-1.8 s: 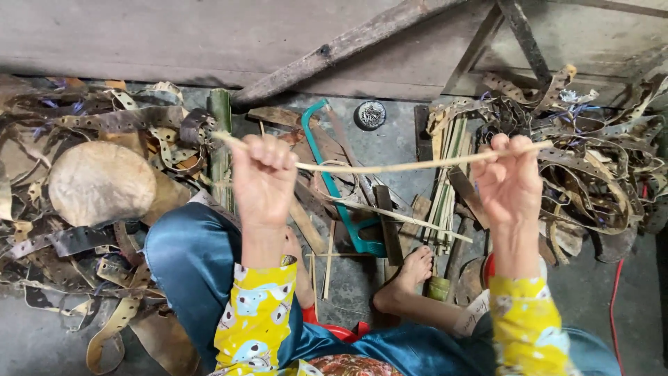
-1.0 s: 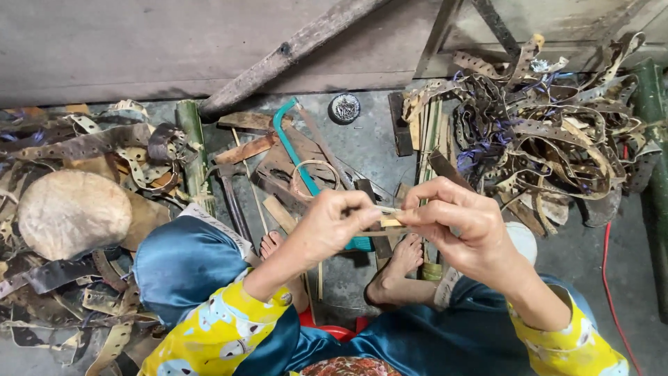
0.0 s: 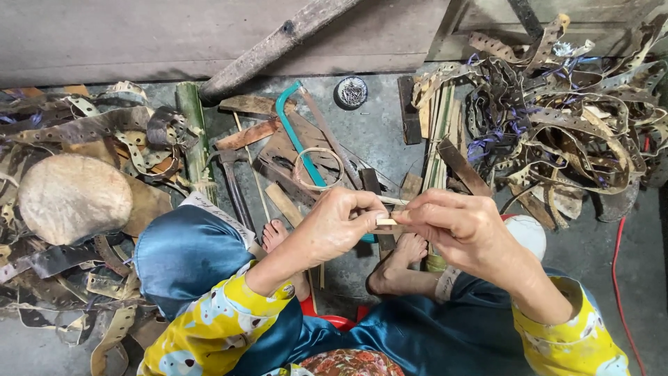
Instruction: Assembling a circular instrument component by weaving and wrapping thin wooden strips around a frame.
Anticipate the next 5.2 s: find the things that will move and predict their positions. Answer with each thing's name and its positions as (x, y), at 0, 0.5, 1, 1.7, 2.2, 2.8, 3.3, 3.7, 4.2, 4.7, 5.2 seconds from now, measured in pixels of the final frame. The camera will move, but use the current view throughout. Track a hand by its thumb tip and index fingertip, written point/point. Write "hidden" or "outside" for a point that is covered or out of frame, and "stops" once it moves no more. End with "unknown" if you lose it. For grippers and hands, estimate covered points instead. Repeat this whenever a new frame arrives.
thin flexible bamboo strip: (386, 221) (390, 224) (395, 222) (406, 237) (415, 179) (389, 184) (399, 189) (403, 209) (405, 221) (397, 210) (397, 208)
left hand: (379, 217)/(385, 224) (386, 214)/(388, 234) (389, 214)/(388, 237) (395, 233)/(410, 250) (363, 182)/(376, 195) (343, 170)/(358, 185) (356, 181)/(367, 192) (364, 194)/(375, 205) (368, 201)/(381, 212) (360, 192)/(370, 201) (360, 202)/(372, 202)
right hand: (406, 223)/(407, 230) (409, 222)/(410, 231) (410, 224)/(397, 223) (420, 215)/(415, 213) (443, 181)/(465, 127) (415, 192)/(407, 192) (437, 173)/(434, 135) (433, 183)/(427, 141) (431, 179)/(414, 175) (369, 274)/(400, 163) (390, 244)/(408, 168)

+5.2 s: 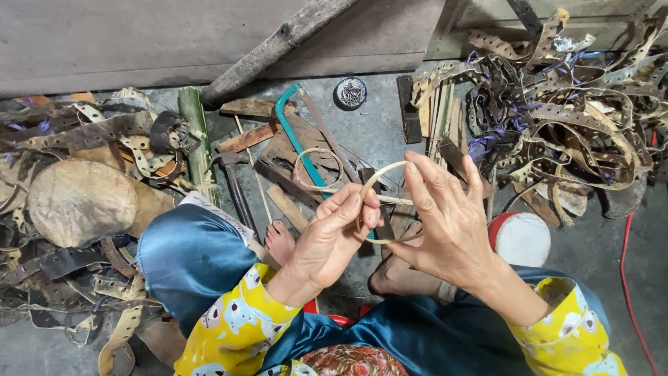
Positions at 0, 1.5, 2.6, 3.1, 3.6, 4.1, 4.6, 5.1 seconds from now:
thin flexible bamboo strip: (395, 203) (375, 174) (384, 168) (379, 175) (390, 186) (375, 156) (208, 71) (282, 122)
left hand: (357, 198)/(370, 197) (325, 185)/(335, 197) (370, 213)/(378, 204) (377, 209)/(387, 203) (382, 225)/(395, 228) (361, 180)/(370, 189) (204, 101)/(214, 102) (275, 164)/(285, 161)
right hand: (389, 240)/(405, 163) (414, 187)/(405, 159) (398, 198)/(400, 199) (398, 201)/(405, 201) (408, 209)/(419, 209) (414, 173)/(413, 138) (355, 279)/(348, 271) (353, 251)/(348, 245)

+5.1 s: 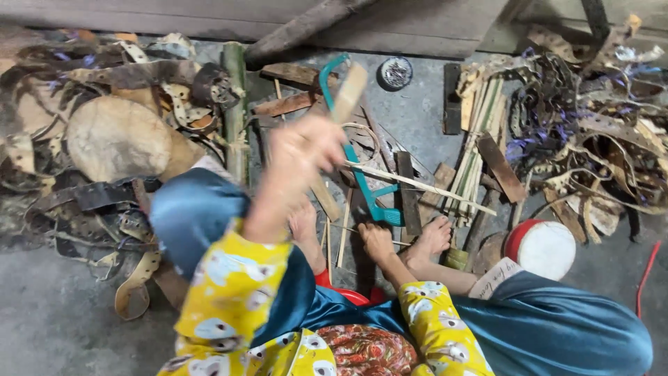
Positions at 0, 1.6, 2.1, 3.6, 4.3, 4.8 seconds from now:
thin flexible bamboo strip: (349, 94) (104, 233) (143, 176) (276, 158) (360, 155) (375, 161)
bamboo hoop with pink tie: hidden hidden hidden (347, 212) (435, 127) (466, 121)
left hand: (332, 137)/(343, 135) (123, 260)/(128, 253) (147, 227)/(163, 224) (281, 192)/(293, 194) (355, 223)/(350, 209) (380, 234)/(374, 222)
right hand: (368, 239)/(364, 232) (343, 199)/(340, 189) (367, 186)/(364, 177) (359, 211)/(351, 206) (486, 130)/(490, 115) (514, 117)/(516, 95)

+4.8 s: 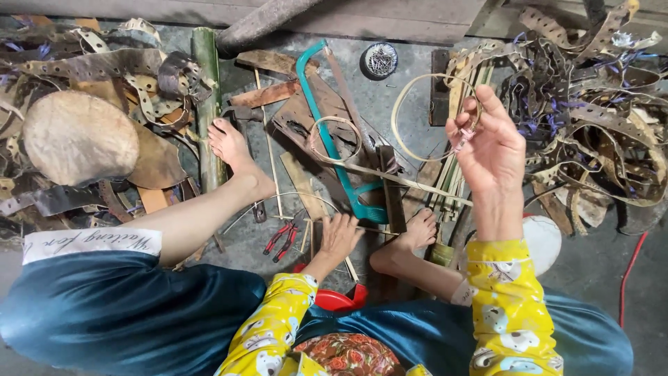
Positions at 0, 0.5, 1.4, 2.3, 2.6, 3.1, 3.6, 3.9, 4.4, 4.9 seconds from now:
bamboo hoop with pink tie: (434, 117) (452, 131) (387, 163) (398, 177) (398, 179) (350, 146) (302, 124) (282, 132) (284, 128) (282, 119)
small bamboo hoop: (335, 139) (331, 138) (385, 161) (398, 173) (397, 175) (386, 175) (357, 165) (350, 166) stops
rusty broad-bladed knife: (489, 161) (489, 161) (489, 161) (489, 161) (489, 161) (489, 161) (489, 161) (489, 161) (480, 156) (545, 162)
left hand: (361, 229)/(354, 218) (316, 143)/(312, 144) (337, 144)/(353, 150) (354, 154)/(366, 167) (356, 157)/(369, 170) (318, 140)/(329, 137) (297, 140)/(306, 132) (258, 136)/(277, 132) (242, 139)/(265, 144) (256, 145)/(269, 137)
right hand: (485, 112)/(487, 87) (468, 116)/(482, 93) (423, 131)/(429, 135) (426, 132)/(431, 135) (427, 132)/(429, 138) (411, 137)/(412, 144) (386, 157)/(391, 159) (512, 125)/(507, 131) (478, 170)/(488, 159) (546, 168)/(555, 157)

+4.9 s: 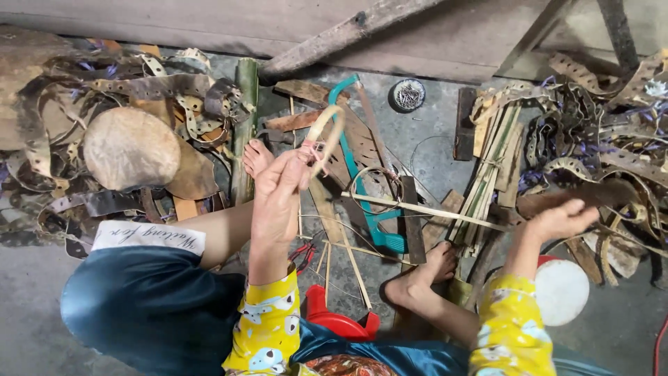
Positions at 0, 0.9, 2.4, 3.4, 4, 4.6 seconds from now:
bamboo hoop with pink tie: (325, 140) (382, 159) (389, 185) (359, 152) (378, 165) (361, 161)
rusty broad-bladed knife: (576, 198) (389, 210) (387, 216) (394, 223) (399, 226) (393, 231)
left hand: (299, 161)/(311, 155) (356, 197)/(368, 175) (381, 211)/(379, 184) (362, 191)/(373, 169) (361, 189)/(383, 168) (368, 188)/(373, 185)
right hand: (577, 205)/(586, 195) (399, 218)/(397, 201) (386, 216)/(386, 206) (392, 223)/(396, 223) (400, 229)/(405, 228) (387, 232)/(393, 237)

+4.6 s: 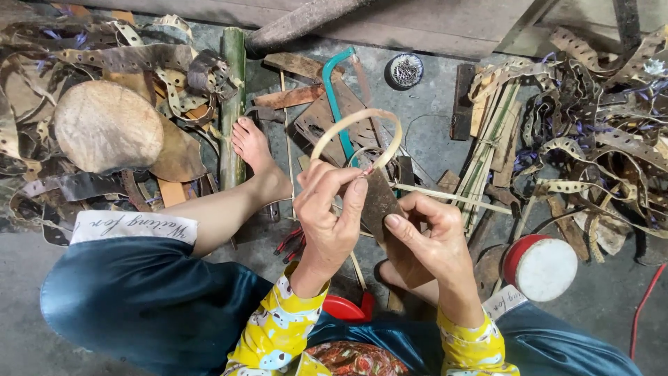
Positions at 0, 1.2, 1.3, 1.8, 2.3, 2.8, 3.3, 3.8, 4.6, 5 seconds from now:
bamboo hoop with pink tie: (357, 146) (394, 99) (386, 97) (372, 118) (365, 123) (361, 122) (365, 123) (365, 121) stops
long flat bamboo strip: (438, 194) (438, 194) (438, 194) (438, 194) (438, 194) (438, 194) (438, 194) (438, 194) (439, 185) (410, 222)
left hand: (364, 177)/(370, 173) (395, 160)/(396, 153) (389, 152)/(384, 149) (382, 166)/(371, 157) (376, 169)/(369, 156) (372, 168)/(363, 158) (370, 169)/(365, 158) (359, 163)/(361, 157) (365, 158)/(362, 154) (366, 157)/(361, 154)
right hand: (383, 221)/(389, 226) (413, 146)/(411, 148) (401, 138)/(402, 142) (382, 156)/(386, 154) (372, 166)/(377, 159) (371, 167)/(373, 160) (370, 167)/(373, 160) (475, 119)/(479, 102) (413, 184)/(424, 179) (408, 209)/(427, 211)

